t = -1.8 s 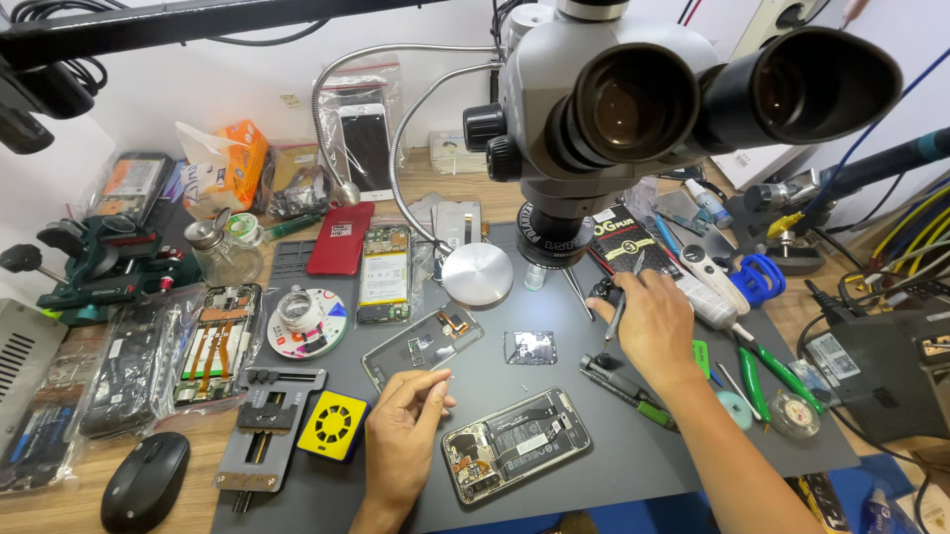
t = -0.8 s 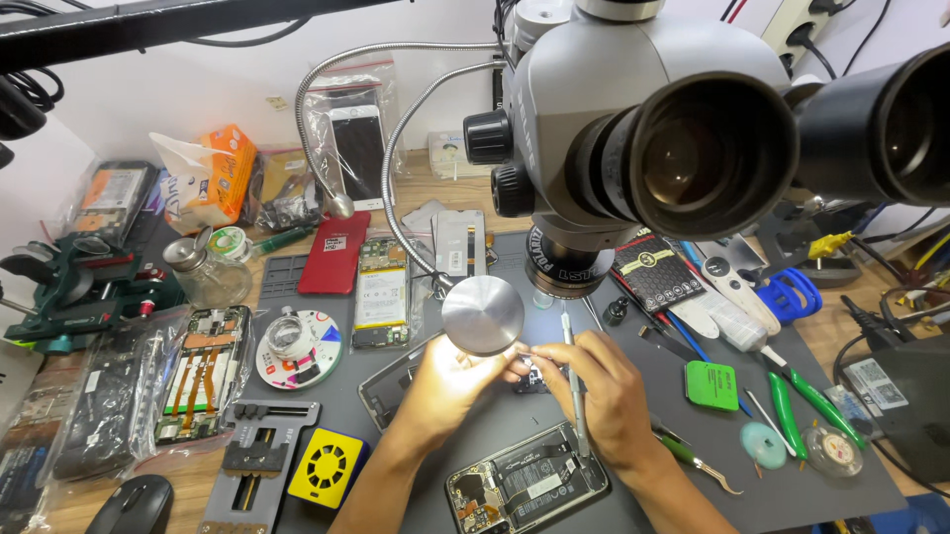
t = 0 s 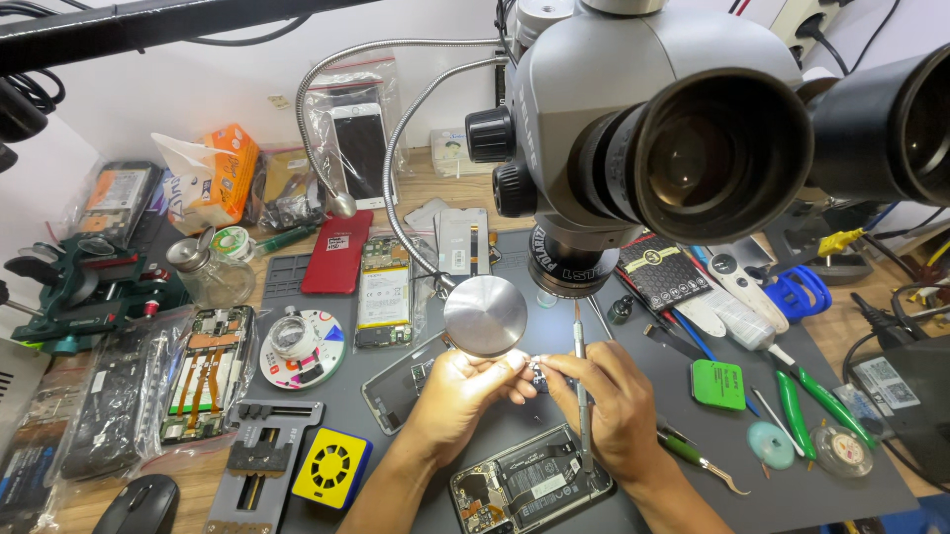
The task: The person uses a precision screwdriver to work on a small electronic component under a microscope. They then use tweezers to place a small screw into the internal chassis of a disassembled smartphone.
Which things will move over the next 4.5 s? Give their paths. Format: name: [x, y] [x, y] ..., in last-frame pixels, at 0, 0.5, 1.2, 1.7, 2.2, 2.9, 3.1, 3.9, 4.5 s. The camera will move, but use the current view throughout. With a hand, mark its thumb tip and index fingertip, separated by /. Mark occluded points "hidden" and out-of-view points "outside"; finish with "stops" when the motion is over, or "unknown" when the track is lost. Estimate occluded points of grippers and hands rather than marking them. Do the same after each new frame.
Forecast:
slim metal precision tool: [582, 392] [580, 394] [576, 394] [580, 398] [625, 419] [602, 413] stops
left hand: [522, 361]/[532, 365] [523, 366]/[529, 370] [523, 381]/[527, 385] [526, 371]/[529, 384] [511, 354]/[514, 364] [516, 362]/[514, 379] stops
right hand: [546, 367]/[548, 356] [545, 370]/[547, 358] [541, 373]/[543, 361] [545, 370]/[543, 354] [561, 388]/[561, 376] [541, 389]/[540, 372] stops

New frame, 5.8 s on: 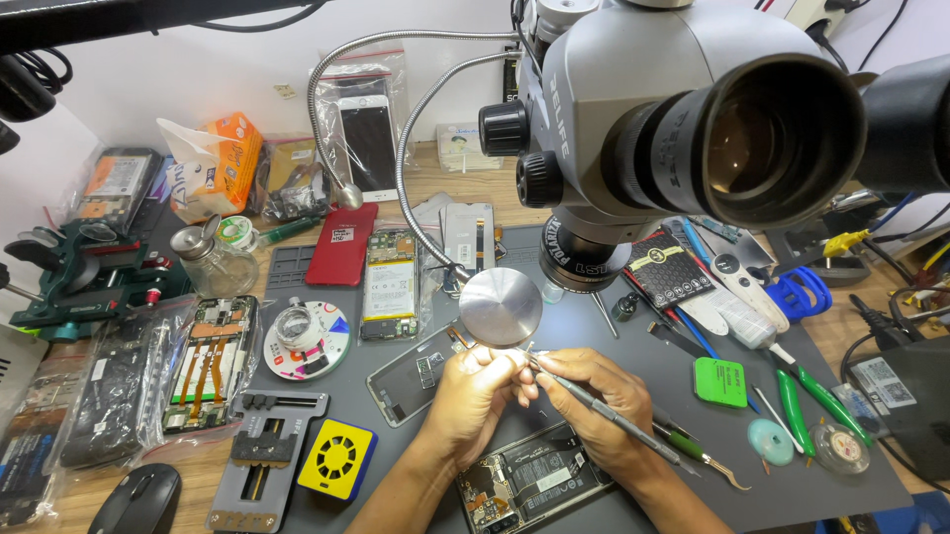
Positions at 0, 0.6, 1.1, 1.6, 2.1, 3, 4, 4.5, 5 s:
left hand: [524, 358]/[523, 373] [524, 357]/[525, 370] [524, 356]/[525, 371] [525, 358]/[528, 370] [523, 360]/[528, 368] [524, 358]/[529, 371] [528, 357]/[536, 368] [533, 370]/[538, 381] [522, 356]/[537, 359]
right hand: [544, 382]/[539, 368] [547, 380]/[544, 371] [545, 380]/[538, 368] [548, 382]/[545, 371] [545, 381]/[540, 368] [546, 381]/[544, 369] [555, 381]/[553, 364] [554, 365]/[549, 356] [557, 360]/[549, 354]

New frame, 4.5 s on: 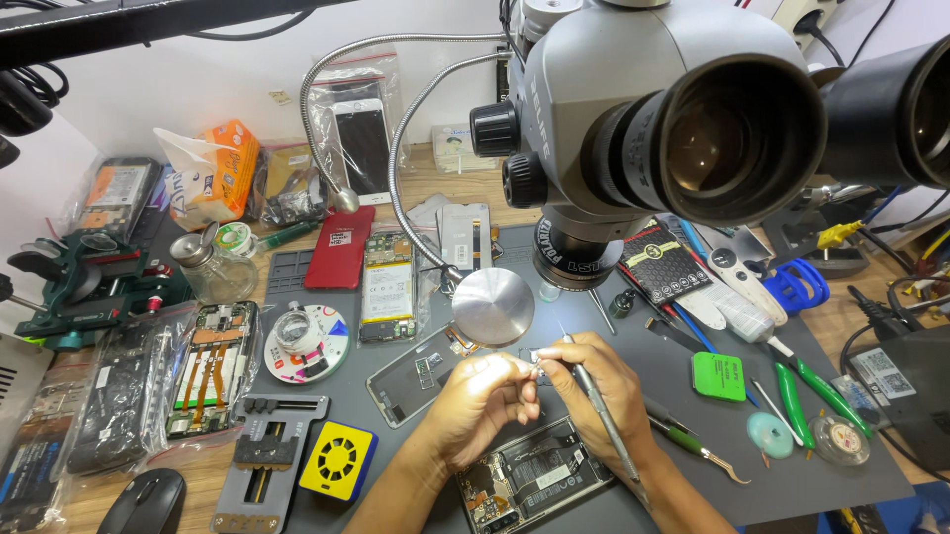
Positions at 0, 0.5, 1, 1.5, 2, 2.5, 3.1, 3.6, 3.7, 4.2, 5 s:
left hand: [530, 369]/[535, 380] [518, 355]/[534, 358] [523, 357]/[531, 361] [500, 343]/[516, 365] [525, 357]/[535, 358] [525, 361]/[527, 361] [526, 362]/[527, 365] [518, 361]/[522, 361] stops

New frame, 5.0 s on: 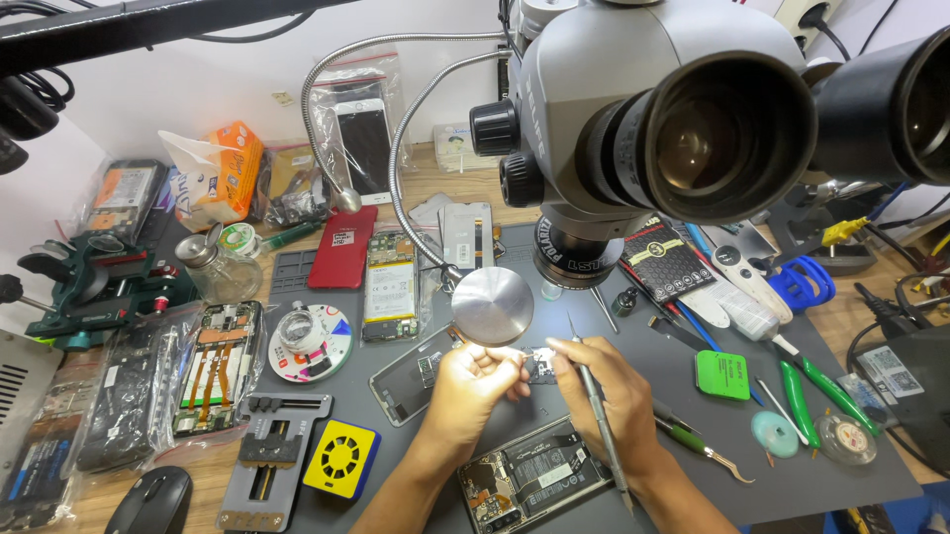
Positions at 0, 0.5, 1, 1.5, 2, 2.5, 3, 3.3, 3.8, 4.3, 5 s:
right hand: [557, 363]/[553, 340] [547, 389]/[548, 366] [547, 389]/[548, 369] [550, 388]/[548, 369] [549, 388]/[548, 371] [549, 387]/[549, 373] [550, 388]/[547, 373] [549, 388]/[550, 374] [546, 389]/[548, 371] [549, 391]/[549, 375] [561, 361]/[565, 352]

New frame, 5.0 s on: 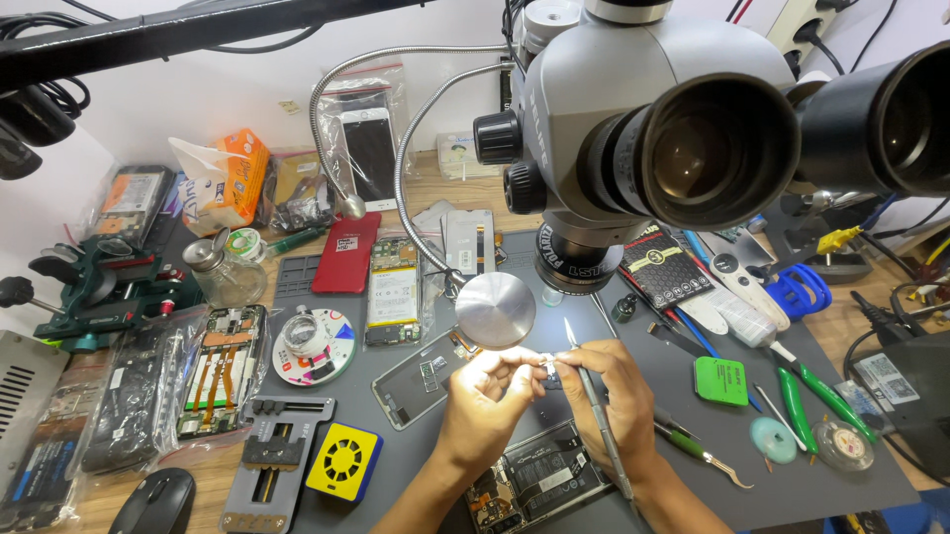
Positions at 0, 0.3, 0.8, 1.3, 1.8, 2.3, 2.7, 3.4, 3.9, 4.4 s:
slim metal precision tool: [600, 415] [595, 419] [595, 418] [593, 418] [593, 421] [588, 420] [593, 422] [704, 397] [720, 438] [720, 438]
tiny metal phone component: [546, 360] [544, 359] [543, 358] [540, 358] [537, 357] [534, 360] [539, 358] [537, 358] [575, 397] [598, 438]
left hand: [533, 371]/[539, 364] [536, 359]/[541, 368] [527, 355]/[540, 363] [534, 361]/[537, 374] [524, 360]/[534, 361] [532, 370]/[529, 366] [533, 360]/[538, 368] [532, 360]/[538, 367] [564, 397]/[567, 413] [557, 469]/[522, 448]
right hand: [562, 366]/[565, 357] [560, 370]/[562, 358] [558, 366]/[560, 354] [556, 368]/[556, 356] [555, 368]/[554, 356] [550, 371]/[550, 359] [551, 370]/[551, 357] [703, 406]/[720, 403] [585, 416]/[578, 400] [613, 449]/[598, 443]

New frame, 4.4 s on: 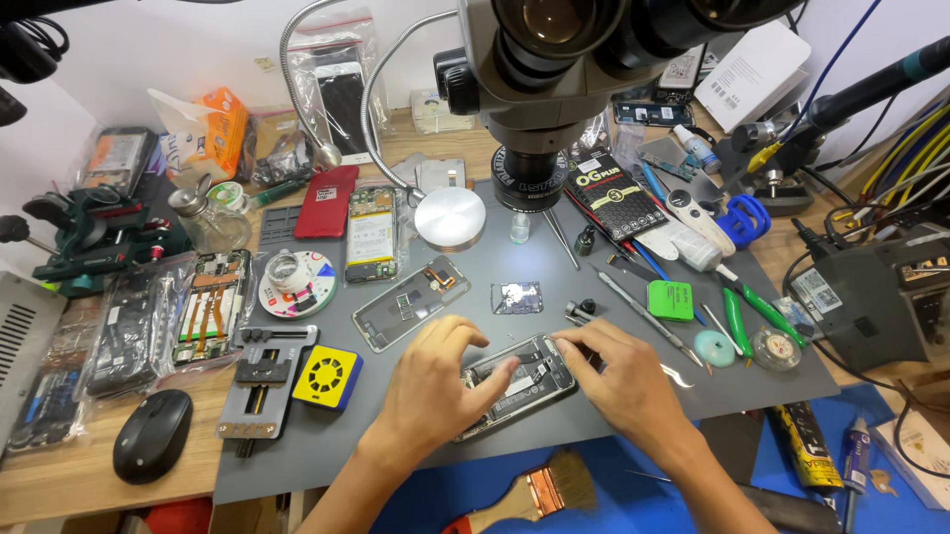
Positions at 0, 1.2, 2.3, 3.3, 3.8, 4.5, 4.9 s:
tiny metal phone component: [551, 340] [507, 337] [490, 302] [491, 347] [504, 387] stops
open smartphone chassis with black battery: [508, 389] [493, 387] [432, 332] [439, 340] stops
left hand: [513, 363]/[482, 349] [462, 382]/[440, 322] [421, 312]/[431, 301] [428, 317]/[440, 306] [434, 320]/[439, 320] [433, 322]/[456, 298] [430, 324]/[456, 299]
right hand: [563, 347]/[552, 345] [519, 340]/[512, 344] [504, 317]/[487, 302] [502, 356]/[488, 351] [623, 318]/[614, 307] [593, 263]/[595, 274] [572, 262]/[592, 269]

